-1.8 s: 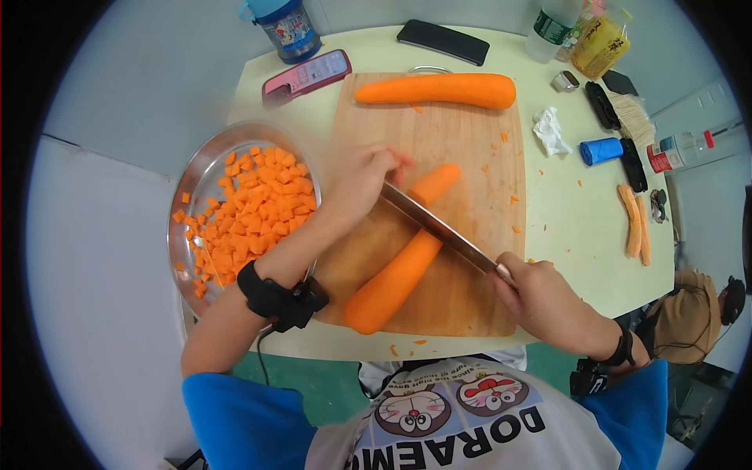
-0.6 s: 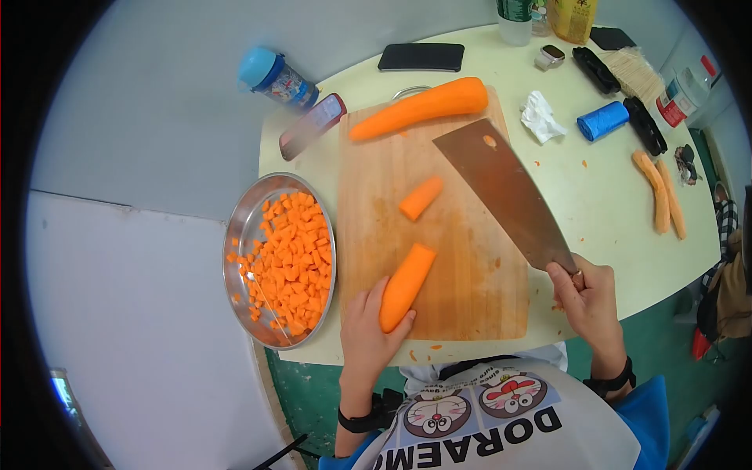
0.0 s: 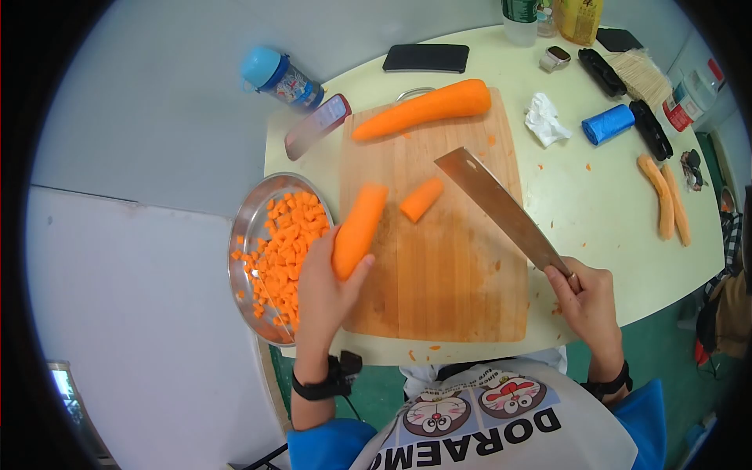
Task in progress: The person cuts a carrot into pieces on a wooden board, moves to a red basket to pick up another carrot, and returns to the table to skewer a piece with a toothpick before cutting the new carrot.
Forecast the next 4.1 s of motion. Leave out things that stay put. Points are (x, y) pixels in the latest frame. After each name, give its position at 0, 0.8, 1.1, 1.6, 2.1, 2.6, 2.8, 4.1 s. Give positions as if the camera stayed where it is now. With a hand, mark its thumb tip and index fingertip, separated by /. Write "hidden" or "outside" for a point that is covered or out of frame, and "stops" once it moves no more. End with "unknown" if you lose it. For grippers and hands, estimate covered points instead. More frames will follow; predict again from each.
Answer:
steel cleaver: (503, 211) (524, 215) (512, 215) (496, 229) (470, 234) (407, 274) (410, 282) (412, 281)
thick carrot section: (358, 230) (375, 194) stops
short carrot piece: (421, 199) (420, 209) (409, 268) (425, 276) (427, 267) stops
left hand: (368, 258)/(339, 229) (422, 226)/(408, 201) (427, 276)/(407, 257) (417, 275)/(406, 257) (400, 279)/(384, 255) (354, 241)/(363, 229) (354, 245)/(369, 246) (356, 230)/(363, 211)
right hand: (551, 272)/(552, 267) (576, 282)/(578, 272) (563, 282)/(564, 273) (550, 289)/(552, 282) (546, 273)/(546, 260) (499, 294)/(499, 281) (501, 304)/(503, 293) (505, 312)/(503, 294)

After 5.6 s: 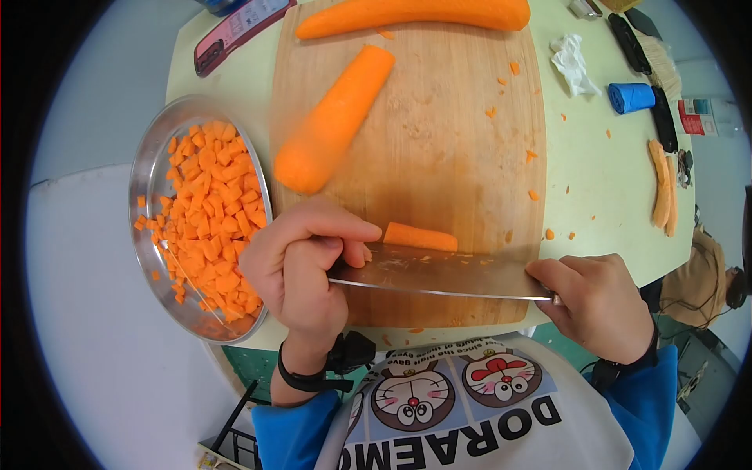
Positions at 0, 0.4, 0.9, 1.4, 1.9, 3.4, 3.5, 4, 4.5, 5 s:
steel cleaver: (437, 274) (439, 278) (428, 274) (420, 275) (433, 263) (548, 186) (556, 183) (530, 210) (528, 211) (518, 221)
narrow carrot strip: hidden hidden hidden hidden (402, 291) (394, 278) (386, 277) (384, 273) (384, 273) (385, 280)
left hand: (323, 241)/(356, 233) (328, 249)/(363, 237) (321, 236)/(360, 227) (315, 243)/(346, 231) (324, 224)/(362, 218) (395, 294)/(386, 269) (381, 291)/(368, 265) (377, 287)/(369, 265) (378, 294)/(375, 277) (384, 296)/(373, 270)
right hand: (538, 302)/(547, 284) (537, 301)/(542, 282) (534, 302)/(540, 284) (532, 301)/(536, 292) (521, 281)/(533, 272) (593, 261)/(611, 244) (597, 257)/(627, 234) (582, 271)/(584, 252) (589, 281)/(592, 262) (583, 287)/(586, 267)

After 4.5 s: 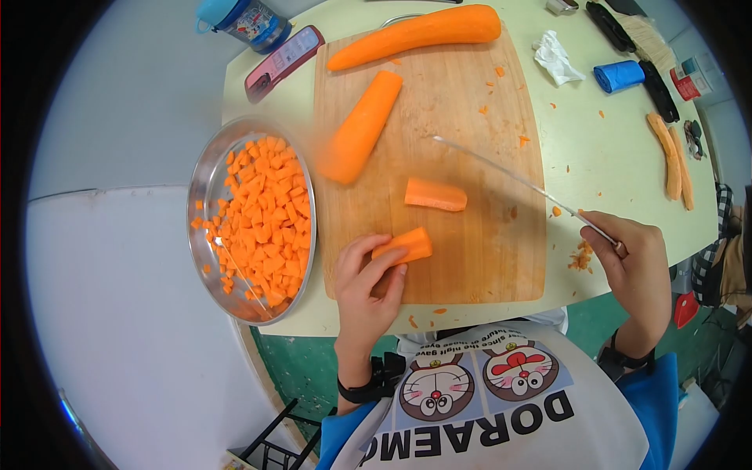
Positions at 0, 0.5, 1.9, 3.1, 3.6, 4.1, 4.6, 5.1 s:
steel cleaver: (519, 180) (511, 189) (511, 188) (427, 245) (432, 249) (430, 259) (399, 288) (405, 288)
narrow carrot strip: (404, 247) (405, 252) (409, 264) (393, 270) stops
left hand: (400, 267)/(396, 249) (405, 268)/(393, 240) (395, 261)/(383, 247) (370, 277)/(363, 272) (370, 280)/(365, 279) (274, 283)/(281, 263) (332, 239)/(344, 226) (325, 244)/(347, 231)
right hand: (589, 238)/(589, 219) (584, 243)/(583, 224) (584, 242)/(584, 226) (496, 302)/(498, 283) (485, 310)/(491, 298) (487, 313)/(488, 297) (498, 328)/(486, 299) (501, 328)/(496, 306)

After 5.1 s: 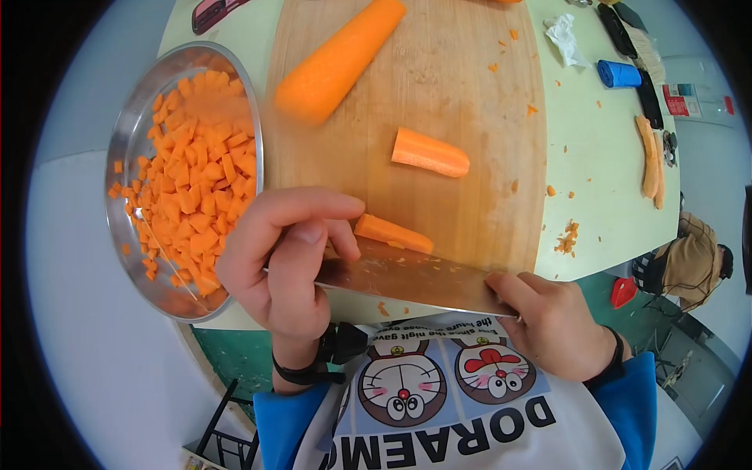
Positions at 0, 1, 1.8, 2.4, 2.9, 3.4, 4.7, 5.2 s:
steel cleaver: (405, 280) (415, 266) (400, 266) (403, 259) (390, 251) (432, 210) (531, 199) (518, 197)
narrow carrot strip: (374, 251) (374, 251) (374, 251) (374, 251) (374, 251) (374, 251) (424, 239) (419, 233)
narrow carrot strip: (394, 234) (394, 234) (394, 234) (394, 234) (394, 234) (394, 234) (413, 222) (412, 225)
left hand: (296, 218)/(330, 196) (311, 236)/(354, 239) (298, 233)/(357, 224) (296, 222)/(338, 239) (295, 208)/(329, 222) (179, 315)/(159, 259) (429, 252)/(410, 207) (419, 249)/(410, 215)
right hand: (502, 319)/(501, 295) (494, 315)/(488, 290) (492, 328)/(484, 299) (494, 326)/(484, 298) (482, 306)/(482, 290) (507, 316)/(515, 308) (578, 273)/(580, 267) (574, 273)/(574, 266)

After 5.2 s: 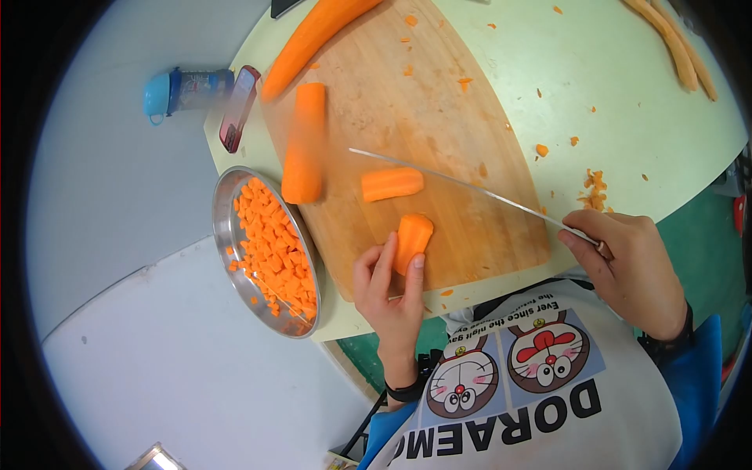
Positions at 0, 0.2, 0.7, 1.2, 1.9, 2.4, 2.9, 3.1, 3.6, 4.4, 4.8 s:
steel cleaver: (470, 187) (470, 185) (461, 180) (462, 179) (475, 168) (498, 160) (490, 198) (476, 234) (471, 250) (485, 241) (489, 237)
narrow carrot strip: (417, 243) (418, 244) (429, 243) (433, 251) (406, 233) (383, 230) (429, 239) (429, 238) (431, 224) hidden hidden
narrow carrot strip: (407, 240) (407, 241) (411, 233) (407, 232) (385, 220) (343, 224) stops
left hand: (416, 258)/(393, 236) (420, 257)/(392, 235) (423, 258)/(389, 232) (444, 259)/(383, 223) (412, 250)/(384, 236) (390, 246)/(368, 239) (425, 253)/(409, 252) (433, 255)/(419, 254) (432, 256)/(418, 258) (432, 252)/(413, 247) (433, 252)/(415, 246)
right hand: (577, 246)/(577, 236) (572, 245)/(575, 237) (560, 245)/(564, 237) (557, 250)/(563, 245) (563, 250)/(574, 247) (579, 242)/(592, 245) (575, 258)/(580, 242) (572, 284)/(564, 257) (577, 288)/(563, 258) stops

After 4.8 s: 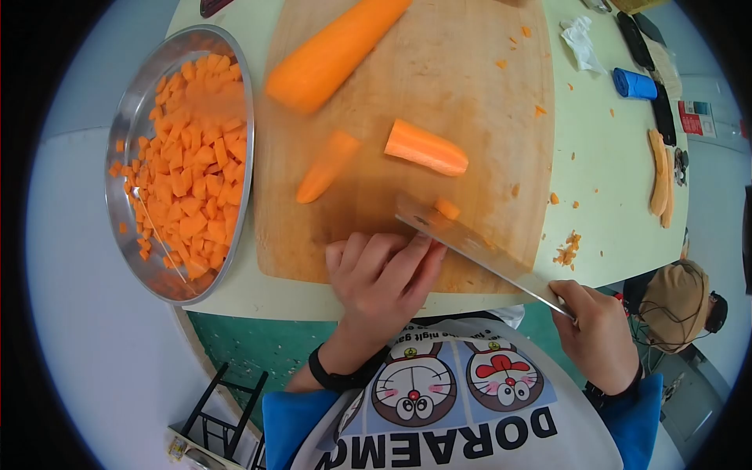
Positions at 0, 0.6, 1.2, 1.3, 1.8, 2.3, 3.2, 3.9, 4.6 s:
steel cleaver: (479, 253) (485, 252) (437, 266) (437, 267) (435, 264) (432, 254) (421, 277) (427, 277) (435, 257)
narrow carrot strip: hidden (432, 245) (436, 227) (436, 227) (436, 228) (433, 232) (429, 239) (431, 239) (428, 248)
left hand: (429, 249)/(427, 236) (430, 261)/(417, 245) (420, 266)/(417, 256) (418, 266)/(416, 257) (417, 266)/(420, 252) (415, 263)/(418, 255) (411, 274)/(408, 261) (410, 275)/(410, 270) (422, 272)/(413, 268)
right hand: (556, 324)/(559, 293) (558, 318)/(562, 290) (543, 325)/(552, 300) (545, 324)/(554, 299) (544, 320)/(551, 311) (539, 310)/(550, 303) (528, 339)/(543, 323) (527, 336)/(543, 321) (526, 321)/(536, 313)

